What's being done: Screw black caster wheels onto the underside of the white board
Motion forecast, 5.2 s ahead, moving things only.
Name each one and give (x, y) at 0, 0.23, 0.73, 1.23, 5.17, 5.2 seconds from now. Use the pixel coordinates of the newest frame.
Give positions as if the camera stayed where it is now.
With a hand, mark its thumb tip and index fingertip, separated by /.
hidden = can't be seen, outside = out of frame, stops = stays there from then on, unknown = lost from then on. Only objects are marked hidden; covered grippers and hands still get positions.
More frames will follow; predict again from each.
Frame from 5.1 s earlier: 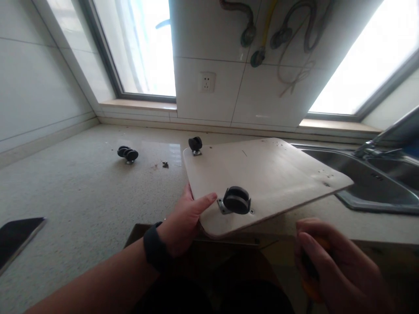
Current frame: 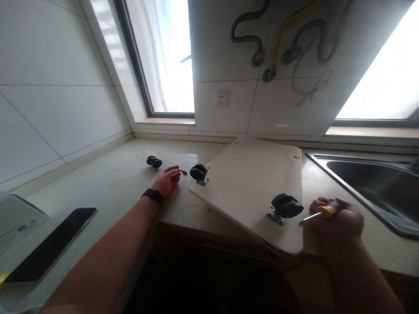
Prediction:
yellow and black screwdriver: (327, 211) (326, 211) (339, 224) (368, 253) hidden hidden
left hand: (180, 170)/(178, 167) (180, 170)/(180, 167) (177, 154)/(180, 153) (252, 208)/(254, 220) (281, 219)/(305, 200) (279, 218)/(302, 199)

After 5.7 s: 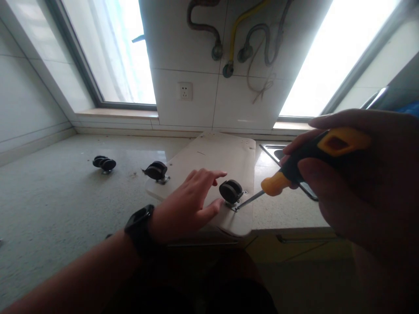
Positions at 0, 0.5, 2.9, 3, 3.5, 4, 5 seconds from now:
yellow and black screwdriver: (295, 170) (261, 165) hidden (259, 162) (251, 160) (253, 160) (258, 162)
left hand: (220, 202)/(228, 179) (205, 238)/(210, 243) (201, 217)/(201, 236) stops
right hand: (293, 166)/(312, 123) (264, 145)/(258, 107) unknown

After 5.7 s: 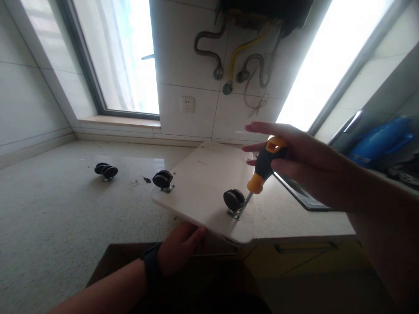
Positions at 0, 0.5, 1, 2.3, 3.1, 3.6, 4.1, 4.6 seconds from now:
yellow and black screwdriver: (260, 176) (262, 175) (264, 177) (265, 179) (264, 182) (283, 169) (258, 200) hidden
right hand: (265, 159)/(252, 129) (269, 152)/(253, 129) (258, 152)/(262, 154) (250, 160)/(277, 155) (248, 168)/(283, 161) (281, 132)/(285, 131) (256, 199)/(224, 195) (246, 209)/(233, 191)

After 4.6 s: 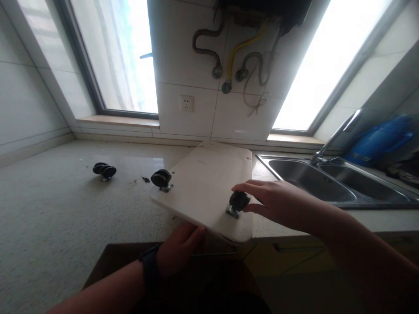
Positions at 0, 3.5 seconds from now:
black caster wheel: (239, 201) (251, 200)
left hand: (205, 225)/(202, 246) (147, 174)/(147, 176)

